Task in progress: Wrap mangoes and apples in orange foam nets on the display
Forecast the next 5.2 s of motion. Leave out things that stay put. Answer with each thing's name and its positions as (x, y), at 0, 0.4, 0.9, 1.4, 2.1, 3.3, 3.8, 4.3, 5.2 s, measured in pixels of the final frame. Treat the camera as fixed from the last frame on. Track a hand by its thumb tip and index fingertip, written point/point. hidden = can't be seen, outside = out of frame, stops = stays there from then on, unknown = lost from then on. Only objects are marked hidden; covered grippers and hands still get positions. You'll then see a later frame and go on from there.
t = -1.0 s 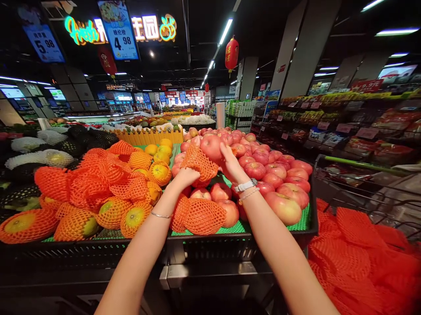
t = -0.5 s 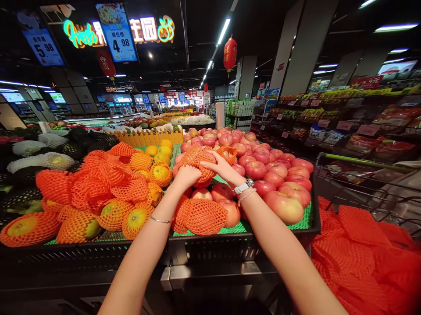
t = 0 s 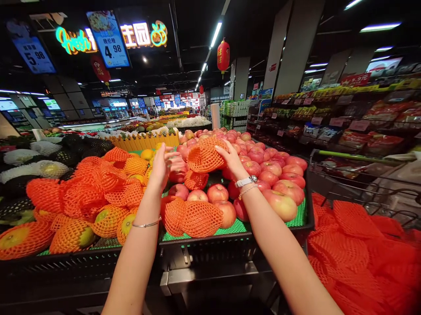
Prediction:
red apple: (210, 154) (197, 164) (208, 165) (200, 161) (207, 159) (206, 165) (208, 164) (220, 169) (221, 175)
orange foam net: (207, 155) (197, 164) (208, 165) (200, 161) (207, 160) (206, 165) (208, 164) (220, 169) (220, 176)
left hand: (166, 141)/(177, 148) (187, 150)/(202, 150) (197, 154)/(208, 154) (203, 157)/(193, 147) (222, 175)/(192, 140) (212, 167)/(211, 151) (205, 159)/(210, 148) (217, 174)/(216, 157) (111, 182)/(111, 172)
right hand: (214, 146)/(213, 139) (201, 164)/(198, 142) (220, 143)/(215, 152) (207, 149)/(193, 151) (222, 147)/(207, 150) (214, 152)/(206, 152) (214, 150)/(207, 151) (220, 156)/(218, 163) (225, 156)/(224, 156)

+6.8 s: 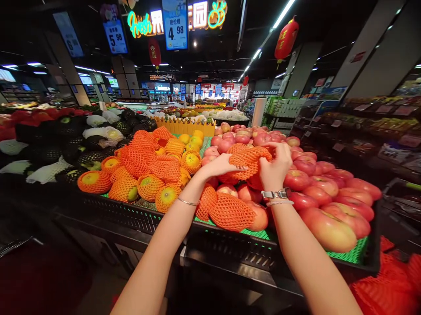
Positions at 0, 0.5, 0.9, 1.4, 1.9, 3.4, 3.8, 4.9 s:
orange foam net: (247, 162) (251, 165) (248, 156) (249, 156) (238, 155) (202, 137) (222, 146) (207, 142)
red apple: hidden hidden hidden hidden hidden hidden (253, 135) (219, 137)
left hand: (244, 163)/(246, 157) (236, 146)/(237, 152) (236, 144)/(245, 144) (249, 160)/(249, 142) (235, 145)/(234, 148) (202, 134)/(202, 135) (225, 145)/(222, 145) (212, 134)/(209, 130)
right hand: (266, 156)/(263, 147) (256, 154)/(249, 151) (256, 159)/(254, 150) (275, 146)/(286, 147) (253, 157)/(249, 157) (208, 150)/(213, 138) (273, 125)/(244, 126) (230, 144)/(234, 132)

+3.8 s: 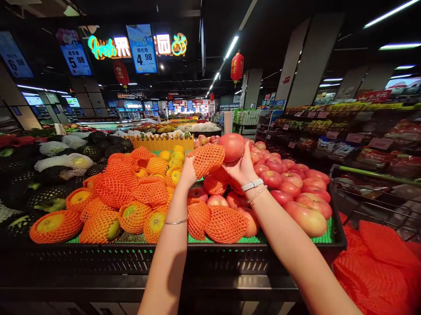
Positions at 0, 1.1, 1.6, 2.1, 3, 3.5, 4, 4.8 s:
orange foam net: (207, 160) (191, 158) (193, 158) (192, 159) (197, 160) (198, 160) (199, 161) (195, 160)
red apple: (232, 147) (202, 152) (202, 153) (199, 155) (203, 156) (203, 158) stops
left hand: (210, 160)/(207, 160) (196, 151)/(192, 146) (195, 153)/(191, 153) (193, 157)/(190, 158) (201, 152)/(195, 146) (205, 154)/(198, 148) (209, 162)/(201, 151) (207, 156)/(198, 151)
right hand: (247, 138)/(222, 140) (215, 158)/(216, 146) (209, 166)/(212, 167) (208, 169)/(205, 158) (211, 168)/(210, 165) (213, 170)/(210, 166) (216, 171)/(213, 168) (216, 165)/(217, 158)

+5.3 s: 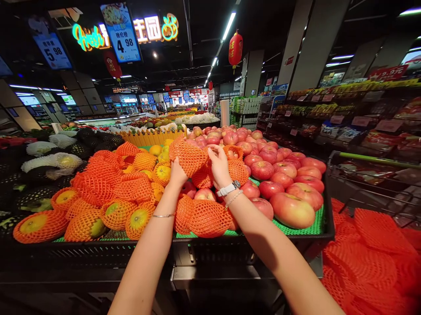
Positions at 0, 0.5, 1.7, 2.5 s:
orange foam net: (189, 157) (200, 148) (201, 159) (199, 153)
red apple: (191, 154) (202, 150) (202, 159) (199, 153)
left hand: (197, 158)/(189, 147) (197, 161)/(187, 169) (193, 147)/(199, 146) (211, 163)/(192, 136)
right hand: (205, 147)/(206, 147) (213, 140)/(214, 138) (209, 149)/(210, 134) (212, 143)/(203, 132)

